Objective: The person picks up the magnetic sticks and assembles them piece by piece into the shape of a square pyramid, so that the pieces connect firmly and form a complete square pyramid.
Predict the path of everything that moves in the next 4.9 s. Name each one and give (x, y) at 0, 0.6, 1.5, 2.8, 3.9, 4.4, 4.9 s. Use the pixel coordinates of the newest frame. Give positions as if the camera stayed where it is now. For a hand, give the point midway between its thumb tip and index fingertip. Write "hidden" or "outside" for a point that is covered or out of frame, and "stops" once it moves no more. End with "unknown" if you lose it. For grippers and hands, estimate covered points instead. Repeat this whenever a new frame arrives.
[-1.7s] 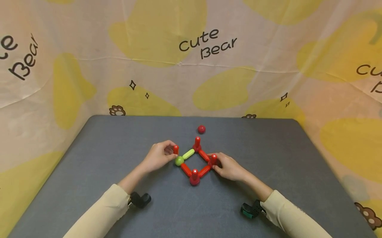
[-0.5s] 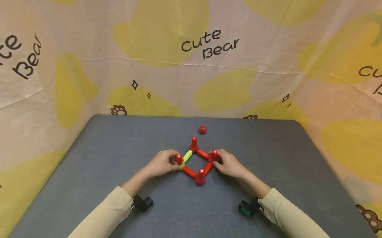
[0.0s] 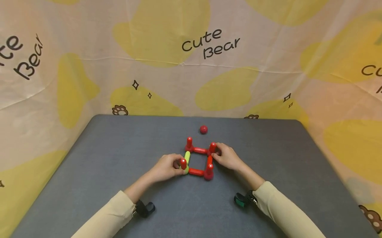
red magnetic stick: (184, 164) (186, 165) (189, 162) (195, 160) stops
left hand: (183, 170) (185, 171) (188, 165) (194, 161) (186, 141) (190, 144) (193, 148)
right hand: (210, 152) (212, 149) (207, 166) (203, 163) (210, 144) (207, 145) (203, 149)

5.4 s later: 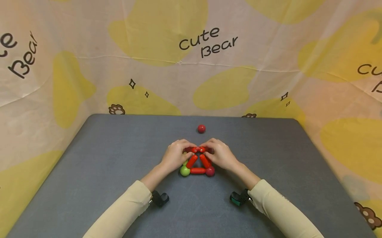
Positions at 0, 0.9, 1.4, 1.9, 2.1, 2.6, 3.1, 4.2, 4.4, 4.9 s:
red magnetic ball: (201, 129) (201, 129) (201, 129) (201, 129) (201, 129) (201, 129) (202, 129) (198, 132) (196, 133) (193, 135)
left hand: (192, 151) (192, 151) (192, 151) (192, 151) (191, 149) (193, 133) (200, 128) (198, 132) (197, 132) (194, 135)
right hand: (200, 151) (205, 147) (206, 150) stops

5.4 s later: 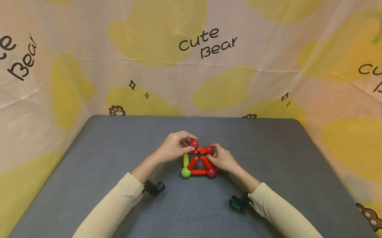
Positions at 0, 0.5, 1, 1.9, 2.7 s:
red magnetic ball: (194, 144) (198, 151) stops
left hand: (194, 145) (197, 152) (198, 152) (185, 156) unknown

